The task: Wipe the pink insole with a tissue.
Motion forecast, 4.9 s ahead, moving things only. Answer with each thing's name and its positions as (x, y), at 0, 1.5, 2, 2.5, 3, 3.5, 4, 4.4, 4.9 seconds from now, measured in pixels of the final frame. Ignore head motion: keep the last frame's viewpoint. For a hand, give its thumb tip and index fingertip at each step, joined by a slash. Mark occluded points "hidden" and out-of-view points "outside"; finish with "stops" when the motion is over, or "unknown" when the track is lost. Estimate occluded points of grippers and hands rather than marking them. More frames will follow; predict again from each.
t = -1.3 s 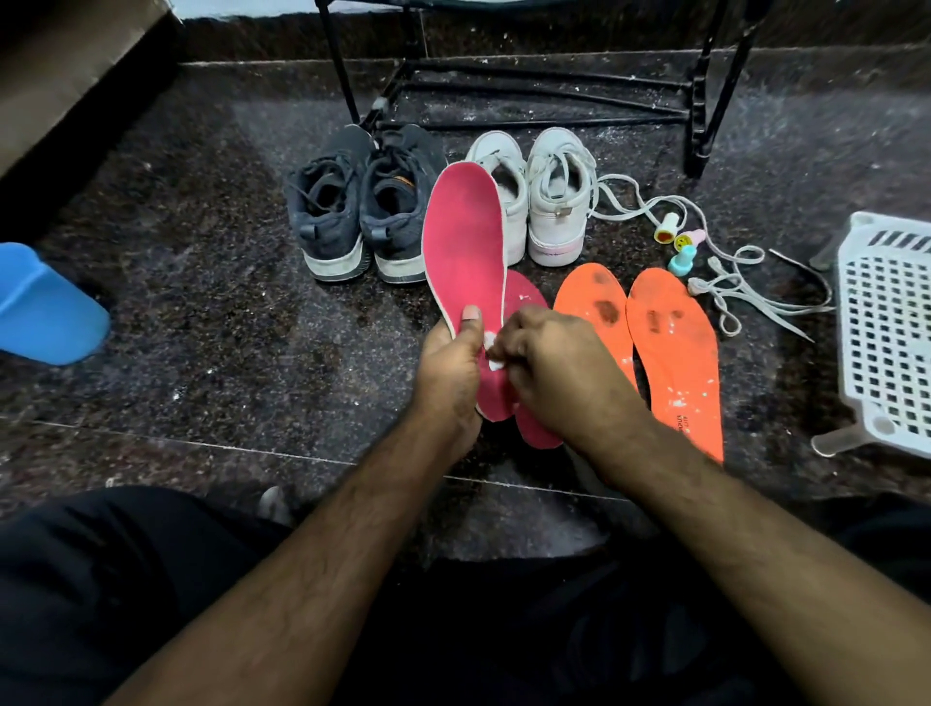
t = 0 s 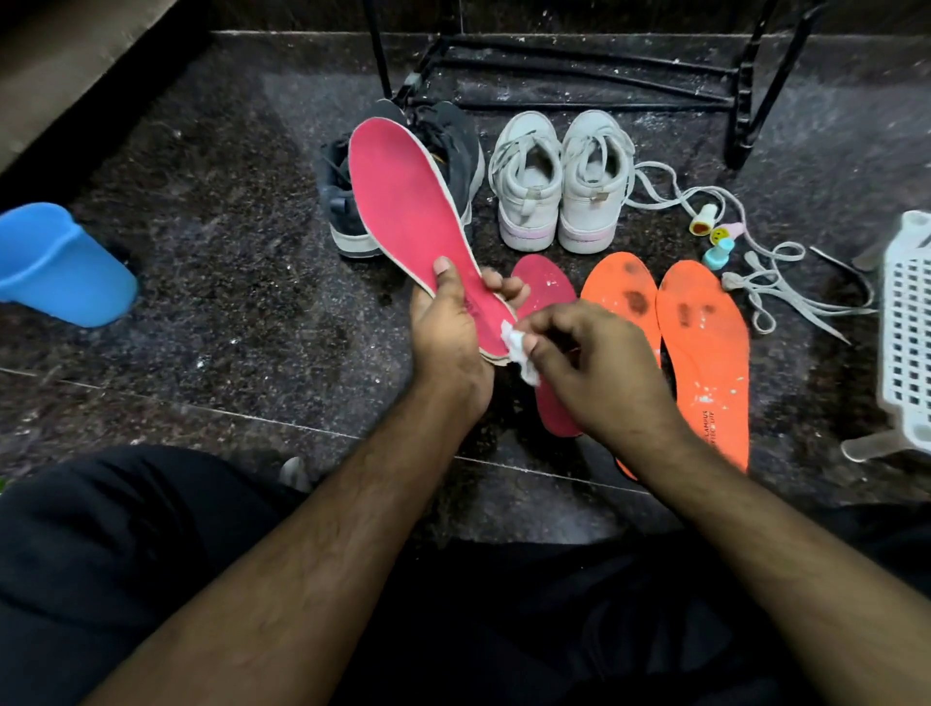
pink insole: (432, 240) (463, 249) (487, 260) (511, 268) (526, 269) (500, 264) (475, 274) (472, 265) (481, 277)
crumpled white tissue: (519, 351) (525, 318) (517, 332) (521, 381) (520, 314) (537, 301) (517, 357) (506, 380) (499, 359)
left hand: (448, 265)/(465, 262) (468, 257)/(500, 273) (489, 265)/(524, 278) (499, 269)/(536, 295) (499, 270)/(536, 288) (478, 267)/(514, 278) (465, 279)/(492, 287) (458, 279)/(497, 296) (465, 284)/(494, 288)
right hand: (525, 341)/(516, 336) (539, 338)/(525, 327) (536, 349)/(520, 338) (532, 388)/(516, 384) (533, 325)/(520, 323) (552, 324)/(541, 325) (518, 363)/(504, 353) (509, 388)/(491, 382) (513, 376)/(496, 368)

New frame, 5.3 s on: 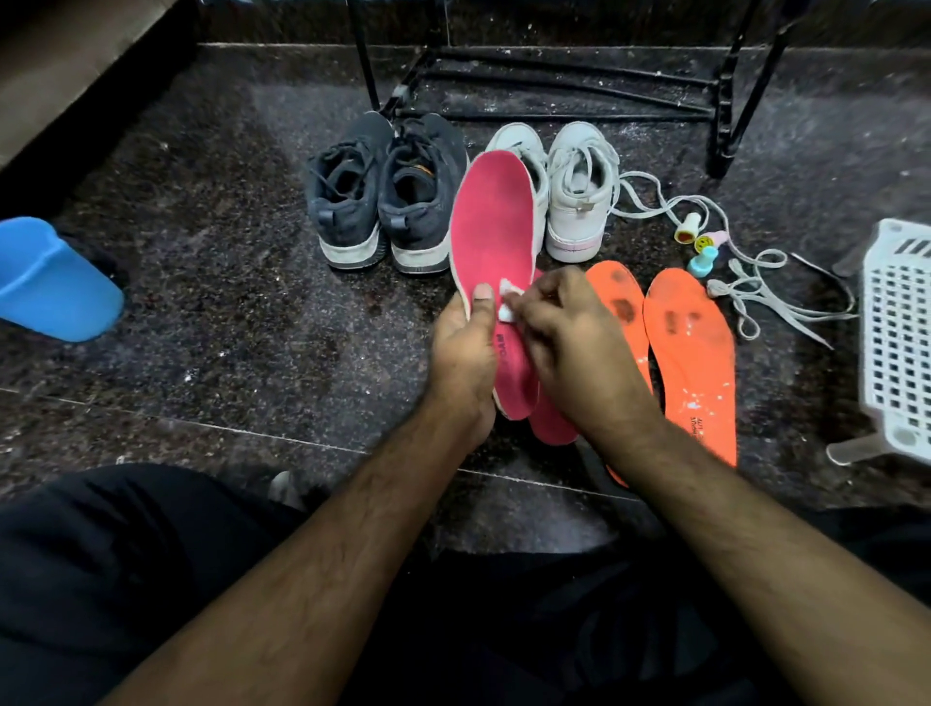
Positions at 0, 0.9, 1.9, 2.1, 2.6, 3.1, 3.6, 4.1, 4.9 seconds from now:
pink insole: (495, 282) (477, 283) (480, 292) (487, 308) (475, 308) (468, 294) (451, 294) (473, 299) (548, 342)
crumpled white tissue: (508, 300) hidden hidden (523, 361) (493, 381) (494, 407) (490, 401) (498, 391) (541, 329)
left hand: (482, 294)/(503, 289) (471, 297)/(486, 295) (484, 294)/(500, 302) (493, 289)/(514, 304) (447, 273)/(519, 316) (441, 263)/(506, 303) (419, 260)/(491, 301) (440, 259)/(515, 306) (524, 290)/(595, 331)
right hand: (515, 315)/(507, 302) (505, 398)/(493, 395) (515, 392)/(500, 388) (525, 366)/(518, 347) (497, 388)/(485, 377) (503, 399)/(509, 393) (483, 405)/(498, 360) (498, 402)/(500, 371) (543, 338)/(543, 321)

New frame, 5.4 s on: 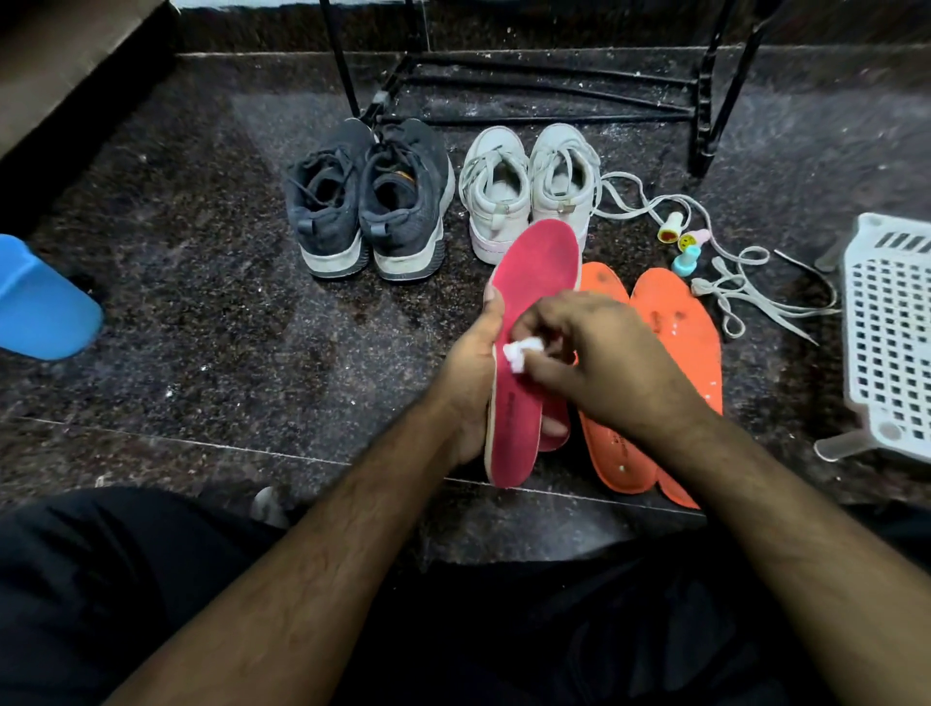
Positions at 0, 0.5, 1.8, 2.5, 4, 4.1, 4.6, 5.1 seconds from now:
pink insole: (524, 351) (515, 389) (529, 412) (515, 402) (512, 395) (506, 394) stops
crumpled white tissue: (521, 352) (506, 356) (555, 302) (517, 351) (520, 348) (509, 375) (518, 322) (519, 340)
left hand: (501, 290)/(576, 344) (490, 284)/(566, 346) (526, 305)/(593, 380) (505, 297)/(571, 363) (496, 290)/(555, 344) (491, 288)/(550, 343) (495, 287)/(548, 334) (485, 286)/(546, 328)
right hand: (519, 360)/(518, 347) (511, 371)/(510, 354) (553, 315)/(558, 304) (521, 369)/(515, 360) (534, 361)/(522, 350) (527, 381)/(511, 377) (540, 334)/(525, 322) (538, 359)/(521, 349)

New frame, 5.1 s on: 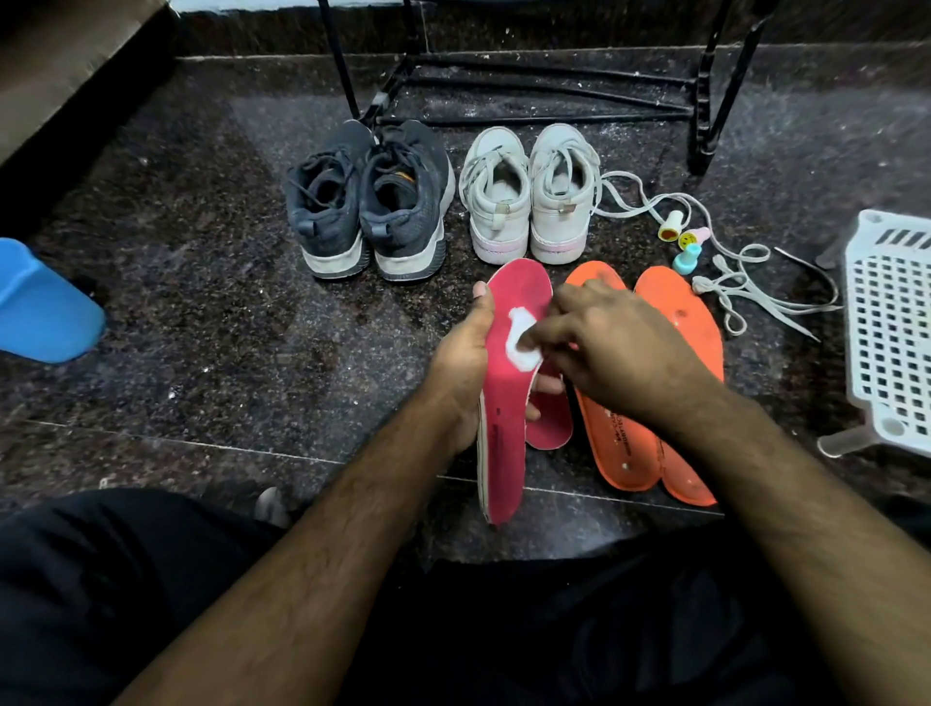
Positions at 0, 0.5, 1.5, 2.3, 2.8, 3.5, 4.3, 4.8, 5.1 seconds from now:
pink insole: (508, 390) (477, 373) (446, 395) (397, 370) stops
pink insole with white specks: (534, 360) (534, 360) (534, 360) (518, 384) (515, 381) (509, 354) (506, 352) (512, 366) (517, 366)
crumpled white tissue: (521, 339) (545, 323) (540, 362) (512, 411) (543, 359) (536, 331) (545, 314) (567, 290) (564, 291)
left hand: (487, 285)/(549, 326) (460, 303)/(471, 307) (490, 381)/(497, 352) (477, 342)/(479, 336) (485, 352)/(477, 348) (491, 298)/(541, 330) (484, 278)/(552, 312) (477, 274)/(557, 310) (496, 279)/(567, 300)
right hand: (540, 358)/(523, 348) (543, 335)/(542, 319) (538, 371)/(537, 362) (499, 420)/(511, 413) (531, 354)/(540, 362) (528, 347)/(525, 340) (540, 315)/(534, 287) (563, 285)/(554, 277) (549, 296)/(563, 279)

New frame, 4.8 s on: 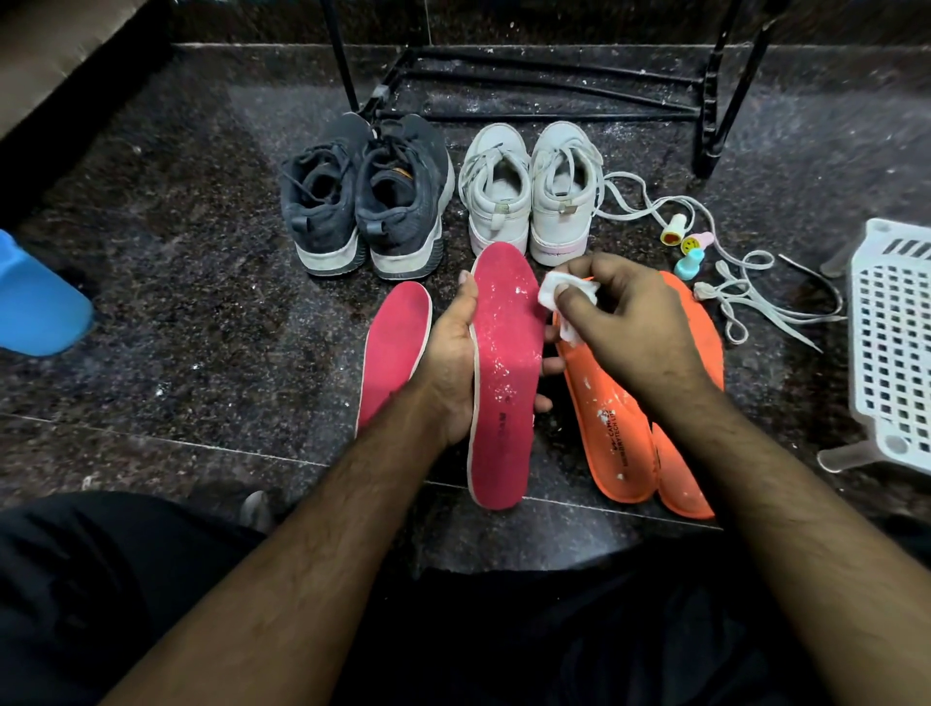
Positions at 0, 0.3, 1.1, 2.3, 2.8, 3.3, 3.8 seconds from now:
pink insole with white specks: (506, 376) (511, 376) (509, 384) (511, 383) (514, 388) stops
crumpled white tissue: (566, 296) (563, 297) (545, 297) (542, 309) (552, 298) (523, 304) (524, 313)
left hand: (473, 277)/(555, 315) (493, 282)/(565, 306) (488, 278)/(563, 303) (497, 278)/(574, 319) (499, 280)/(573, 328) (499, 284)/(572, 320) (511, 284)/(585, 334)
right hand: (561, 291)/(552, 282) (547, 301)/(561, 285) (552, 315)/(539, 289) (553, 320)/(530, 304) (561, 310)/(543, 291) (526, 321)/(516, 305) (542, 324)/(520, 310)

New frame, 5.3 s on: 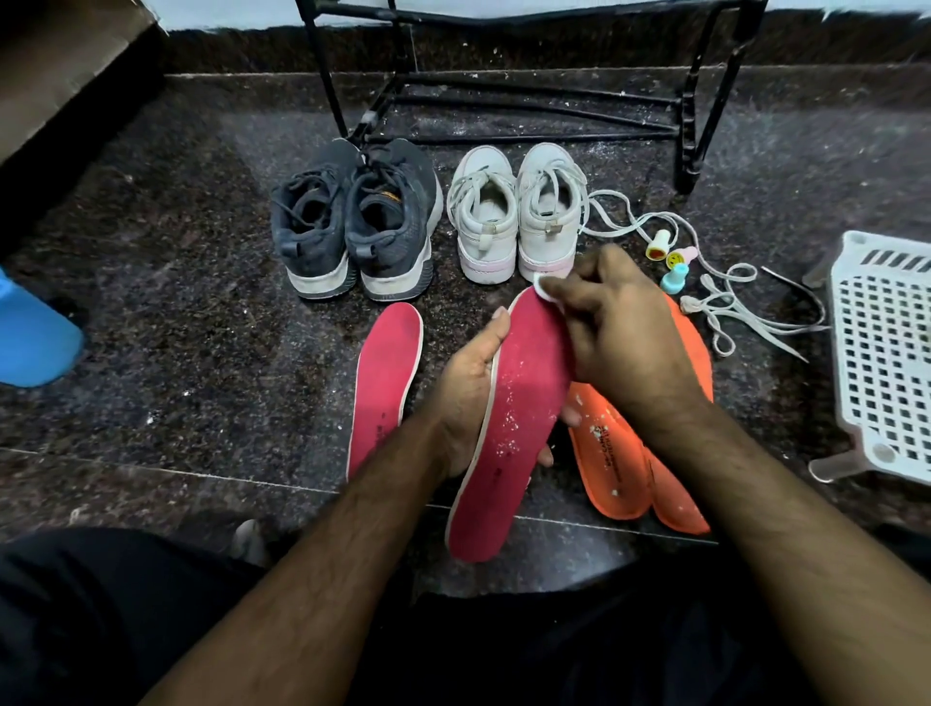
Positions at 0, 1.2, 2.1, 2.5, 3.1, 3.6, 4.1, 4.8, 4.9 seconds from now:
crumpled white tissue: (544, 287) (523, 311) (548, 286) (562, 280) (522, 311) (555, 288) (521, 324) (528, 357) (549, 336)
left hand: (512, 309)/(580, 373) (496, 303)/(577, 350) (518, 309)/(597, 370) (525, 313)/(598, 382) (517, 310)/(588, 370) (516, 312)/(597, 369) (504, 302)/(583, 337) (493, 300)/(560, 346) (515, 311)/(584, 354)
right hand: (557, 302)/(540, 283) (534, 332)/(519, 312) (557, 305)/(546, 287) (570, 296)/(565, 284) (531, 328)/(523, 312) (552, 311)/(546, 295) (515, 347)/(517, 332) (536, 369)/(525, 358) (556, 346)/(549, 333)

